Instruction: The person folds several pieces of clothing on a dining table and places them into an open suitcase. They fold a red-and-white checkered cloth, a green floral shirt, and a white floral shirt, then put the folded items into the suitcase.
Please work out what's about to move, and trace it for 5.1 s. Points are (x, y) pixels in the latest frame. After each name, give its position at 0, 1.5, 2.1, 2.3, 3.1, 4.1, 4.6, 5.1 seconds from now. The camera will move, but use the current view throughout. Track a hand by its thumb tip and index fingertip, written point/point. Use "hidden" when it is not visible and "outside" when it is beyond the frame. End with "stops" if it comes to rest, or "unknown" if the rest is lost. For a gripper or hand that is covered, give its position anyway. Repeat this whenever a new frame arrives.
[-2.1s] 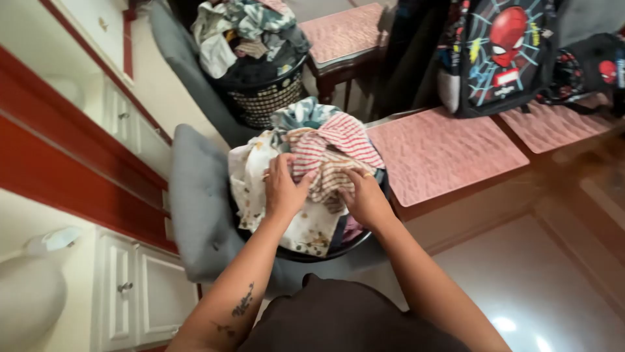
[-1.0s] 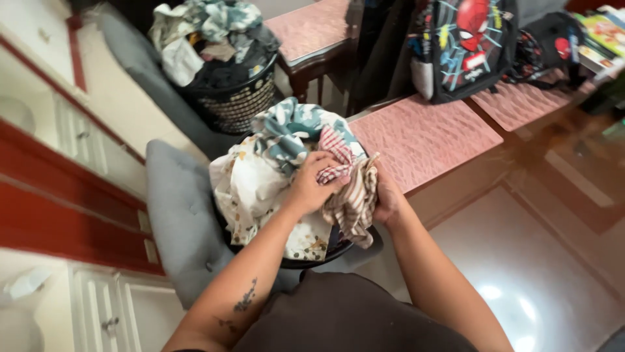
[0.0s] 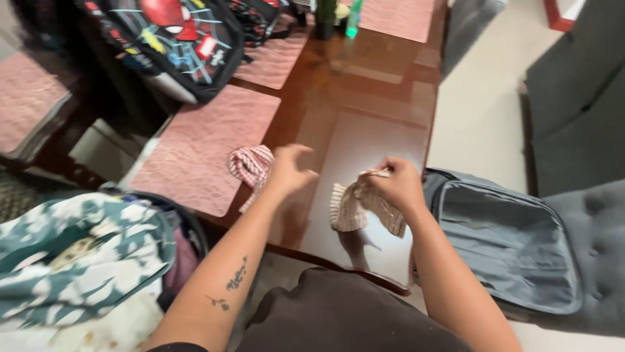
red-and-white checkered cloth: (251, 168) (251, 168) (251, 168) (251, 168) (251, 168) (261, 166) (272, 161) (331, 140)
beige checkered cloth: (366, 203) (359, 181) (348, 204) (349, 198) (339, 199) (321, 195) (317, 189) (317, 189)
left hand: (316, 173)/(306, 145) (296, 189)/(298, 185) (288, 178)/(295, 183) (297, 168)/(305, 170) (316, 184)/(312, 183) (291, 184)/(279, 166) (277, 137)/(272, 128) (334, 129)/(340, 122)
right hand: (368, 176)/(377, 175) (418, 230)/(415, 225) (411, 215)/(413, 215) (411, 199)/(415, 198) (382, 196)/(382, 187) (339, 239)/(343, 202) (340, 177)/(345, 155) (353, 155)/(360, 135)

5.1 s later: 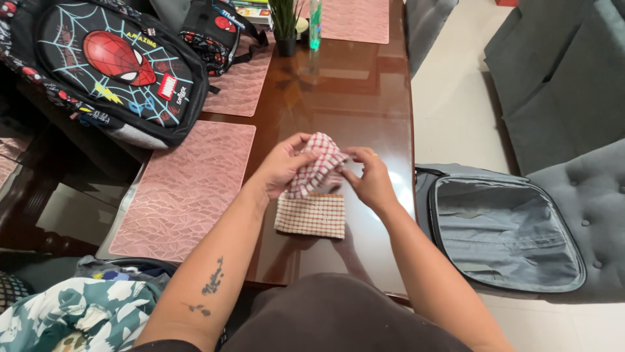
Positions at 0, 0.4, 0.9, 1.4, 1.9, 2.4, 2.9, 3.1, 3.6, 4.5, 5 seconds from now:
red-and-white checkered cloth: (316, 163) (407, 194) (402, 194) (376, 182) (377, 112) (357, 215) (359, 205) (357, 199) (354, 203) (332, 204) (327, 207)
beige checkered cloth: (311, 215) (317, 212) (276, 198) (270, 194) stops
left hand: (318, 151)/(322, 142) (347, 234)/(343, 223) (297, 229)/(297, 208) (336, 169)/(342, 166) (322, 91)/(329, 78) (316, 248)/(311, 242) (316, 198)/(321, 195) (317, 188)/(325, 178) (313, 226)/(320, 224) (325, 211)/(319, 181) (324, 229)/(314, 204)
right hand: (340, 172)/(344, 150) (433, 146)/(441, 146) (406, 165)/(410, 163) (386, 147)/(388, 144) (432, 97)/(429, 89) (385, 253)/(391, 256) (398, 193)/(399, 190) (394, 183)/(385, 180) (379, 234)/(391, 222) (327, 249)/(325, 214) (334, 251)/(341, 222)

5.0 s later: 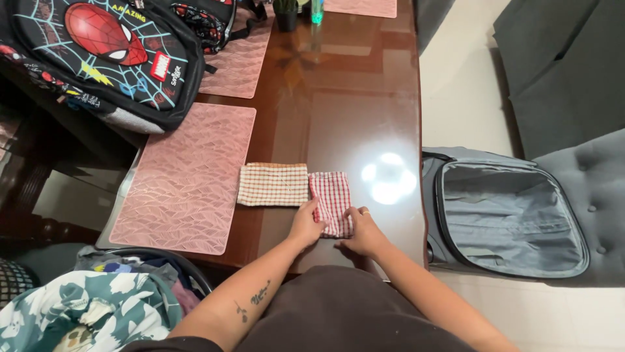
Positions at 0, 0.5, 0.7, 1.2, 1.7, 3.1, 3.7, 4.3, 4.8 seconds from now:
red-and-white checkered cloth: (331, 202) (349, 206) (353, 209) (350, 187) (267, 167) (325, 197) (504, 292) (527, 254) (528, 211)
beige checkered cloth: (273, 185) (273, 185) (273, 185) (273, 185) (273, 185) (315, 217) (494, 310) (525, 269) (531, 225)
left hand: (328, 222)/(317, 196) (329, 194)/(327, 183) (338, 189)/(330, 166) (333, 177)/(320, 178) (240, 154)/(233, 156) (307, 183)/(303, 181) (471, 277)/(460, 248) (497, 243)/(500, 239) (499, 207)/(500, 202)
right hand: (338, 246)/(346, 216) (379, 221)/(375, 215) (378, 212)/(396, 210) (374, 192)/(386, 182) (289, 185)/(288, 158) (346, 221)/(343, 205) (535, 327)/(526, 305) (563, 274)/(553, 263) (562, 228)/(551, 214)

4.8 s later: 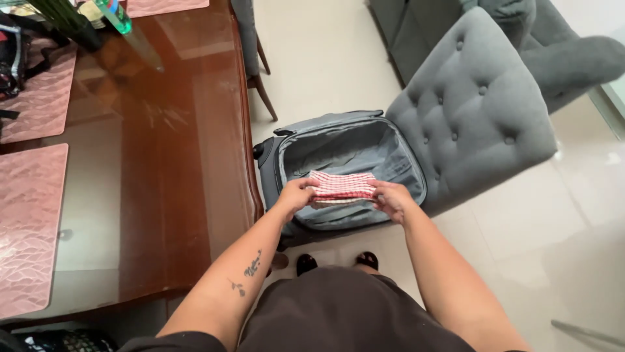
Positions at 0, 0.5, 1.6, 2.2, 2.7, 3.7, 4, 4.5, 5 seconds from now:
red-and-white checkered cloth: (343, 186) (397, 148) (390, 147) (381, 133) (376, 142) (377, 149) (376, 149) (394, 150) (394, 150)
beige checkered cloth: (340, 201) (414, 144) hidden (401, 115) (393, 117) (375, 120) (374, 120) (387, 119) hidden
left hand: (315, 190)/(319, 184) (366, 152)/(388, 163) (385, 154)/(375, 139) (379, 144)/(374, 119) (374, 152)/(368, 129) (368, 147)/(367, 133) (366, 146)/(366, 134) (372, 148)/(374, 129) (352, 152)/(347, 133)
right hand: (374, 194)/(366, 182) (394, 156)/(391, 145) (414, 150)/(399, 136) (397, 143)/(390, 122) (388, 145)/(388, 118) (390, 148)/(382, 130) (391, 154)/(382, 132) (403, 154)/(397, 124) (374, 163)/(369, 122)

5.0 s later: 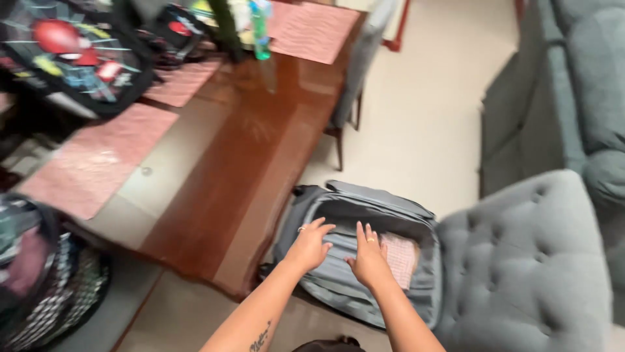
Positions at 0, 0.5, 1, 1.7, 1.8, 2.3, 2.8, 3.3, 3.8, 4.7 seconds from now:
green floral shirt: hidden outside outside outside outside outside (24, 222) (49, 212) (110, 248) (207, 176)
white floral shirt: hidden outside outside outside outside outside outside outside outside (21, 86)
left hand: (329, 243)/(332, 223) (107, 236)/(107, 221) outside outside outside outside outside outside outside (46, 78)/(29, 69)
right hand: (345, 262)/(360, 223) (144, 243)/(139, 221) (18, 252)/(9, 239) outside outside outside outside outside (32, 231)/(33, 215) (193, 145)/(188, 145)

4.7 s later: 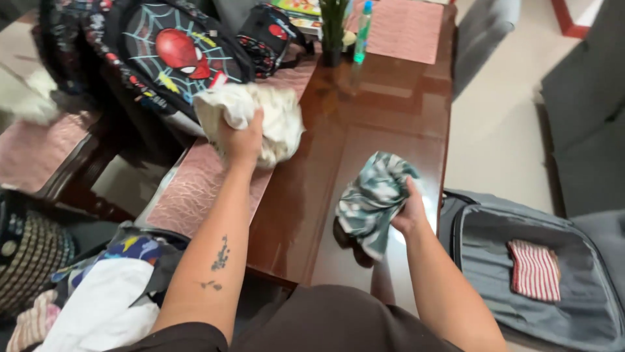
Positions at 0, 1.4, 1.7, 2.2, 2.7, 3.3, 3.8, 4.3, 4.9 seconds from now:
green floral shirt: (374, 201) (380, 223) (377, 206) (364, 197) (350, 201) (372, 204) (368, 184) (354, 171) (370, 175)
white floral shirt: (254, 122) (262, 151) stops
left hand: (260, 109)/(236, 99) (362, 229)/(358, 198) (368, 227)/(368, 220) (364, 169)/(371, 174) (332, 152)/(328, 151) (352, 182)/(366, 152) (345, 142)/(354, 152) (334, 118)/(363, 131) (368, 195)/(379, 175)
right hand: (403, 176)/(383, 174) (377, 227)/(389, 221) (413, 179)/(404, 176) (372, 194)/(377, 177) (403, 178)/(395, 179) (392, 195)/(401, 191) (442, 204)/(439, 192) (404, 199)/(406, 186) (435, 152)/(424, 146)

